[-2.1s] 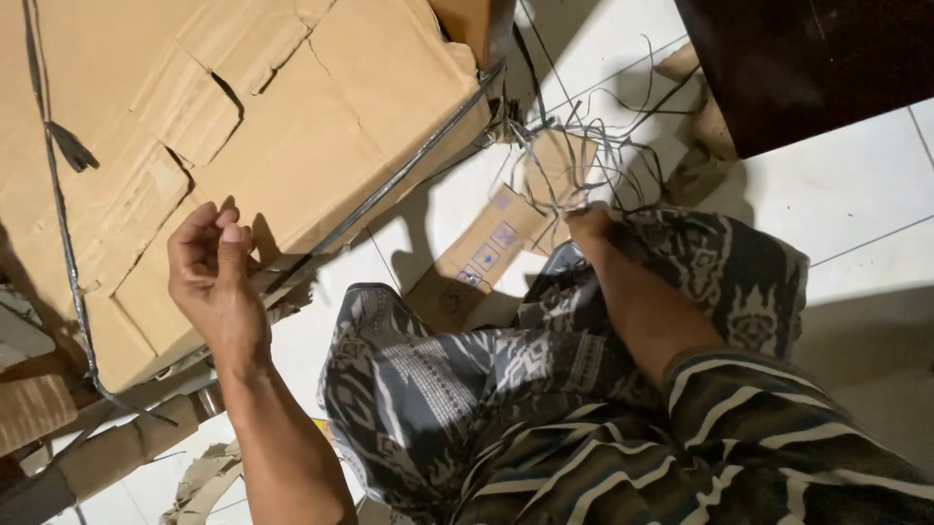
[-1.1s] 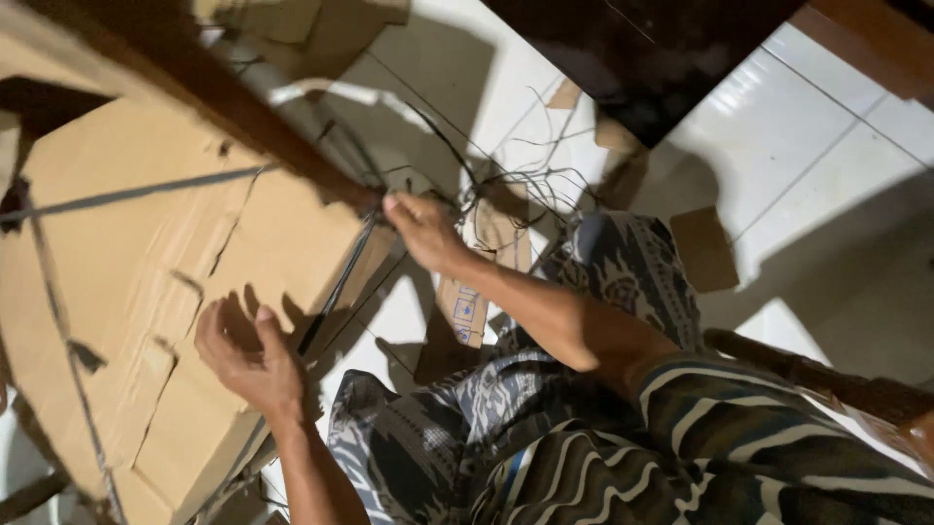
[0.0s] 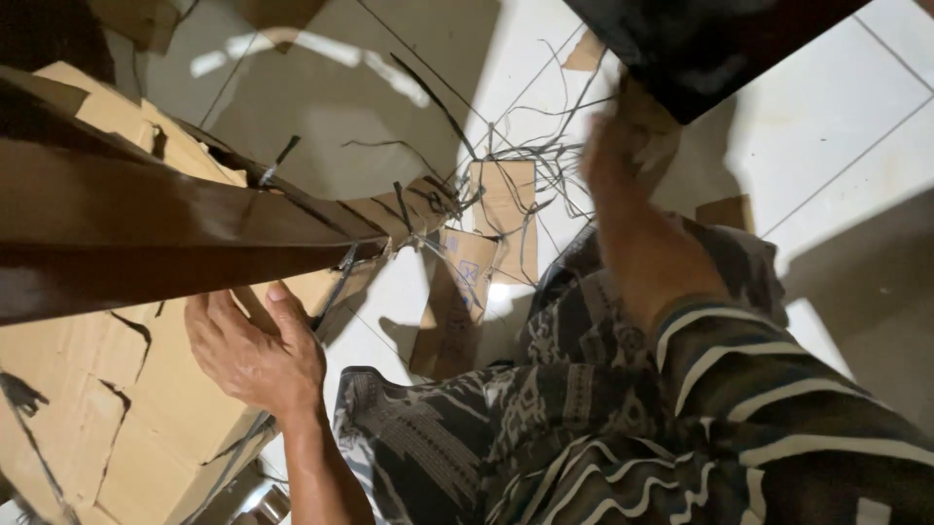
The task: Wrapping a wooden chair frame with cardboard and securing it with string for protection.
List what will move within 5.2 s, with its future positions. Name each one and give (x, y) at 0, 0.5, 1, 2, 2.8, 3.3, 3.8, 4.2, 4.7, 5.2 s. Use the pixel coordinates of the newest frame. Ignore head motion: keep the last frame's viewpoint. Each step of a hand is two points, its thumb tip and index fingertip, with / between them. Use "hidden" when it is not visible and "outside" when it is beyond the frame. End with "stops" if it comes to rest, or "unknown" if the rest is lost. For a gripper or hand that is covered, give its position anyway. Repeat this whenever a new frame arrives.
cardboard strip with blue printed symbols: (452, 303) (452, 303) (452, 303) (496, 255) (388, 214) (377, 163) (310, 108) (283, 189) (363, 124) (459, 100)
length of black plastic string: (601, 105) (666, 137) (737, 173) (603, 127) (443, 223) (439, 211) (429, 171) (399, 313) (481, 287) (562, 262)
left hand: (267, 287)/(219, 280) (265, 287)/(218, 269) (268, 282)/(223, 262) (445, 314)/(452, 307) (412, 277)/(436, 259) (335, 344)/(329, 300) (46, 374)/outside outside outside outside
right hand: (597, 129)/(608, 119) (681, 54)/(710, 52) (703, 235)/(728, 251) (591, 135)/(597, 145) (419, 255)/(414, 253) (361, 258)/(416, 230) (350, 222)/(431, 271) (299, 331)/(400, 382) (377, 290)/(460, 359) (474, 264)/(520, 309)

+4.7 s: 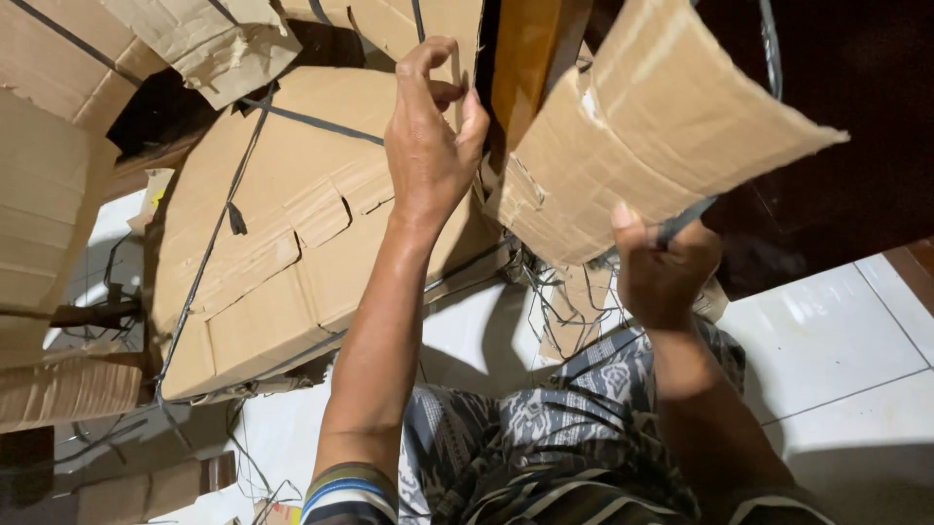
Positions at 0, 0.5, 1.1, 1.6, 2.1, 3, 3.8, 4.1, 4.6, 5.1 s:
cardboard strip with blue printed symbols: (642, 143) (679, 160) (614, 161) (556, 62) (530, 92) (577, 130) (476, 188) (483, 178) (482, 176) (492, 173)
length of black plastic string: (683, 222) (713, 243) (677, 217) (606, 113) (612, 101) (631, 191) (515, 209) (520, 207) (510, 198) (531, 238)
left hand: (465, 96)/(447, 53) (472, 69)/(441, 25) (459, 68)/(437, 37) (570, 136)/(500, 69) (501, 162)/(451, 119) (572, 249)/(561, 218) (554, 275)/(528, 287) (528, 265)/(519, 279) (511, 263)/(510, 275) (533, 256)/(524, 266)
right hand: (623, 207)/(635, 271) (662, 228)/(668, 273) (626, 229)/(657, 274) (558, 127)/(555, 105) (565, 114)/(583, 111) (581, 193)/(599, 213) (548, 268)/(558, 279) (534, 282)/(539, 276) (565, 198)/(510, 180) (538, 184)/(512, 201)

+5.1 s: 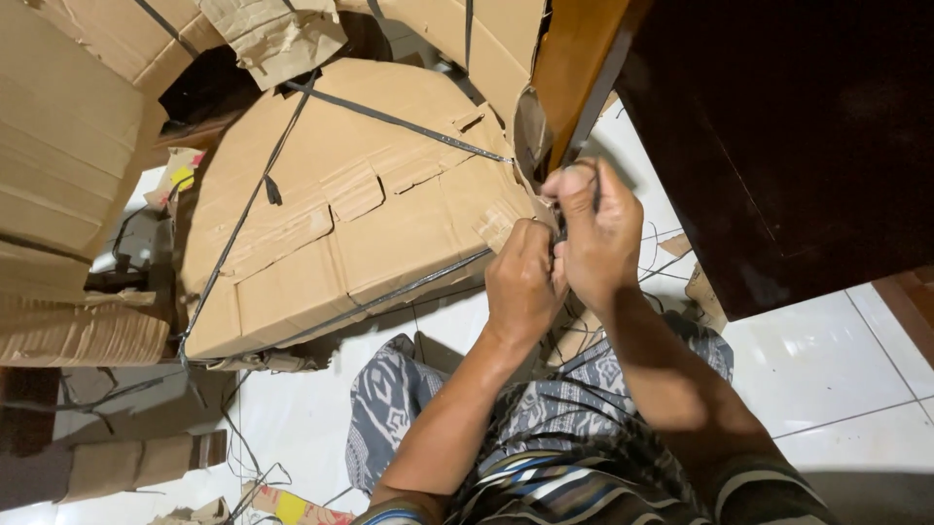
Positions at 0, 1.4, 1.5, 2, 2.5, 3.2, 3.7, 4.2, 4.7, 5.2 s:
cardboard strip with blue printed symbols: (530, 157) (557, 137) (555, 132) (574, 165) (581, 178) (522, 346) stops
length of black plastic string: (560, 219) (583, 155) (576, 148) (559, 183) (546, 181) (543, 145) (489, 151) (543, 38) (532, 39) (539, 26)
left hand: (557, 239)/(548, 249) (589, 150)/(603, 134) (580, 151)/(597, 139) (552, 136)/(557, 151) (536, 115)/(551, 126) (539, 153)/(536, 152) (511, 124)/(513, 136) (531, 45)/(525, 54) (514, 35)/(521, 72) (524, 36)/(522, 12)
right hand: (577, 164)/(548, 181) (597, 142)/(586, 165) (589, 153)/(574, 170) (589, 139)/(605, 104) (623, 142)/(612, 144) (548, 123)/(543, 135) (566, 114)/(572, 114) (580, 121)/(580, 116) (596, 126)/(591, 125) (602, 135)/(597, 133)

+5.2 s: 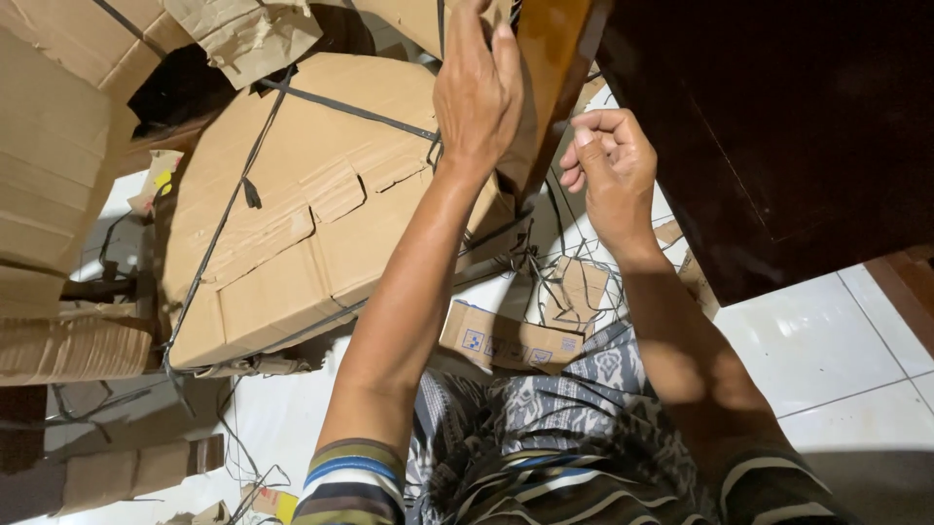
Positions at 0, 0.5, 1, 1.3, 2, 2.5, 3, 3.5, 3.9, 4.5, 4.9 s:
length of black plastic string: (511, 17) (512, 7) (499, 29) (501, 22) (500, 31) (490, 34) (508, 142) (531, 10) (540, 16) (594, 7) (605, 12)
left hand: (496, 28)/(492, 2) (502, 19)/outside (499, 14)/outside (493, 19)/outside (497, 23)/(484, 53) (479, 29)/(481, 5) (508, 12)/(499, 1) (511, 14)/(497, 4) (487, 55)/(489, 61) (463, 51)/(458, 69) (459, 67)/(456, 52)
right hand: (581, 129)/(577, 127) (597, 134)/(590, 129) (565, 12)/(537, 4) outside/(530, 1) (542, 15)/(540, 19) (561, 58)/(551, 45) (540, 51)/(525, 15) (556, 28)/(550, 15) (654, 0)/(630, 28) (673, 21)/(654, 43) (694, 36)/(680, 63)

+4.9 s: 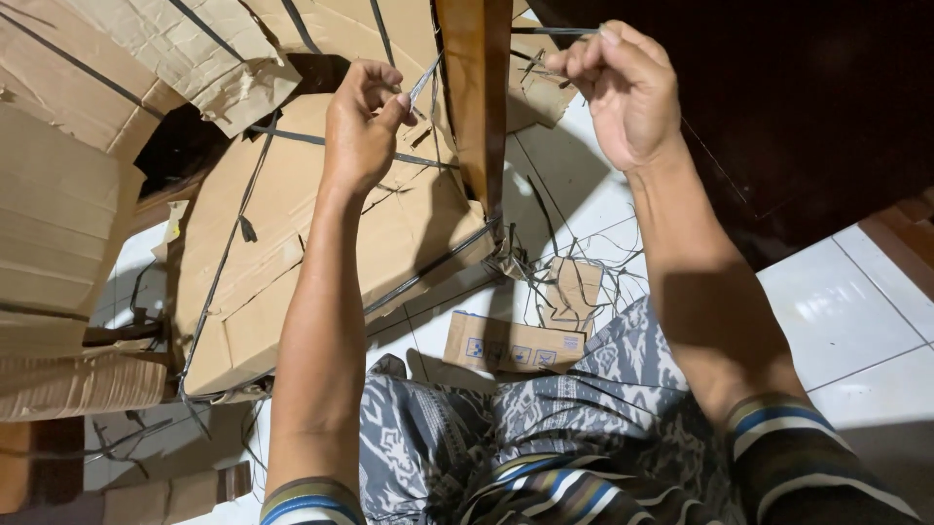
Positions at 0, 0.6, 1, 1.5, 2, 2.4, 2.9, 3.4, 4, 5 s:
cardboard strip with blue printed symbols: (514, 346) (514, 346) (514, 346) (514, 346) (514, 346) (514, 346) (514, 346) (519, 356) (528, 352) (493, 154)
length of black plastic string: (518, 31) (543, 26) (567, 38) (601, 53) (624, 68) (563, 168) (534, 266) (530, 205) (556, 188) (483, 110)
left hand: (404, 95)/(398, 83) (404, 96)/(403, 91) (403, 100)/(402, 107) (399, 103)/(399, 118) (381, 124)/(389, 141) (462, 192)/(469, 205) (532, 294)/(540, 299) (552, 388)/(557, 365) (470, 352)/(466, 356) (517, 146)/(492, 117)
right hand: (598, 40)/(589, 65) (633, 45)/(621, 54) (672, 50)/(655, 71) (769, 86)/(737, 83) (793, 116)/(761, 133) (657, 156)/(645, 169) (532, 206)/(524, 226) (547, 207)/(552, 226) (579, 185)/(560, 179) (564, 217)/(561, 203)

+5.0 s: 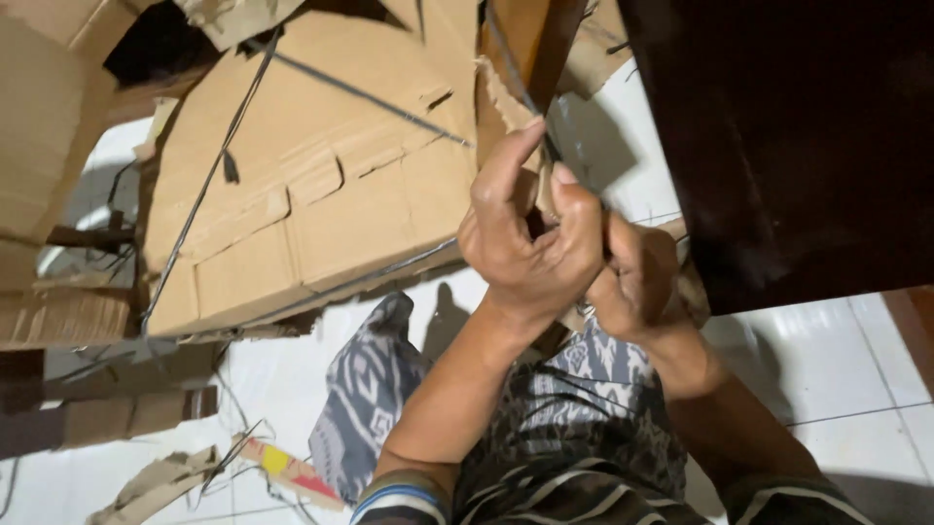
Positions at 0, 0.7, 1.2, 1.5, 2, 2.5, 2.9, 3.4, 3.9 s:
cardboard strip with blue printed symbols: (525, 153) (562, 165) (591, 147) (602, 120) (617, 95) (584, 82) (572, 84) (584, 68) (573, 29)
length of black plastic string: (525, 95) (507, 41) (704, 64) (686, 66) (641, 97) (686, 110) (607, 77) (588, 70) (574, 66)
left hand: (559, 168)/(537, 134) (588, 206)/(517, 145) (598, 198)/(549, 145) (611, 178)/(569, 117) (620, 148)/(575, 86) (534, 93)/(512, 51) (500, 53)/(505, 27) (590, 105)/(522, 38) (581, 65)/(512, 6)
right hand: (591, 247)/(591, 227) (605, 200)/(617, 223) (903, 11)/outside (883, 28)/outside (769, 156)/(711, 125) (797, 175)/(765, 165) (693, 152)/(686, 109) (646, 106)/(647, 123) (614, 76)/(636, 35)

